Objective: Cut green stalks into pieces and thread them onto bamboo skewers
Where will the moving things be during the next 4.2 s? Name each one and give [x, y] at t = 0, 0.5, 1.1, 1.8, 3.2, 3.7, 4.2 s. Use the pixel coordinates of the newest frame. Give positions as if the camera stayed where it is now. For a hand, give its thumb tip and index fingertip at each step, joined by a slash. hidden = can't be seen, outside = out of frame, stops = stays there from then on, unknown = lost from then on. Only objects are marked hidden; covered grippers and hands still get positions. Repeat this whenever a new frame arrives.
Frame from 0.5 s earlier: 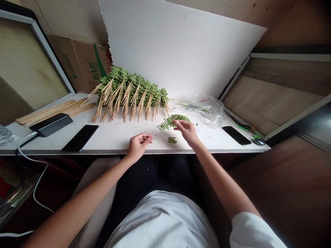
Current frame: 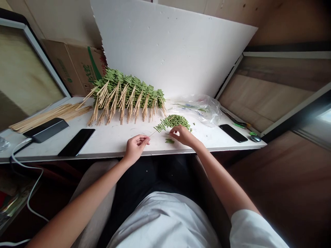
right hand: [168, 135]/[170, 135] [181, 119]/[177, 120] [180, 119]/[177, 119] [179, 121]/[177, 121] [174, 120]/[173, 121] [171, 125]/[169, 127] [166, 138]/[168, 137]

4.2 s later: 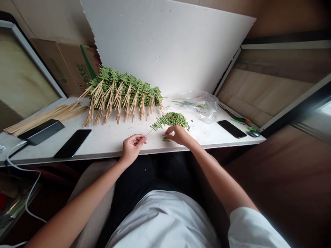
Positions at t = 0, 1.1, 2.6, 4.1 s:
right hand: [163, 136]/[165, 135] [177, 116]/[174, 117] [175, 118]/[175, 119] [168, 120]/[168, 121]

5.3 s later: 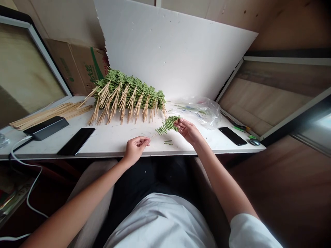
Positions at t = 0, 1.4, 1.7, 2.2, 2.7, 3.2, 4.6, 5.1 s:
short green stalk piece: [179, 119] [174, 124] hidden hidden hidden hidden hidden hidden
short green stalk piece: [168, 141] [168, 141] [168, 141] [169, 140] [173, 131] [177, 119] [174, 124] hidden
right hand: [180, 119]/[177, 120] [175, 122]/[174, 123] [173, 124]/[172, 124] [168, 139]/[168, 140] unknown

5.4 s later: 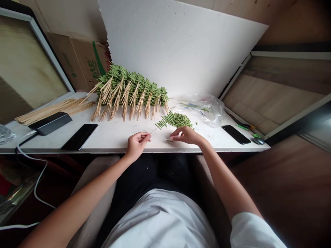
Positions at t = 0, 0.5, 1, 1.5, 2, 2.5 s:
short green stalk piece: [170, 140] [178, 125] [181, 118] [181, 120] stops
right hand: [170, 136]/[170, 137] [177, 124]/[176, 125] [183, 117]/[180, 119] [183, 117]/[181, 120] [182, 118]/[181, 120] [180, 118]/[180, 119]

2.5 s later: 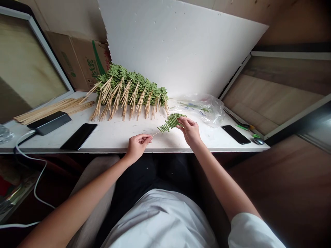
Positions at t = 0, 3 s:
right hand: [180, 117]/[180, 119] [186, 133]/[182, 131]

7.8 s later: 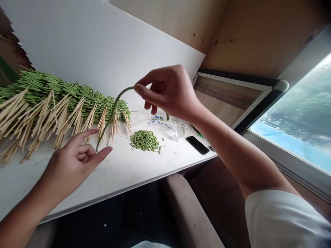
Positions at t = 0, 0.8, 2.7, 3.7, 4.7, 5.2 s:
long green stalk: [118, 99] [100, 174] [86, 181] [82, 186] [76, 190] [72, 195]
left hand: [110, 147]/[99, 133] [98, 165]/[97, 161] [125, 169]/[123, 174] [127, 166]/[124, 166] [125, 174]/[123, 167] [125, 175]/[125, 168]
right hand: [129, 85]/[137, 95] [132, 164]/[134, 165] unknown

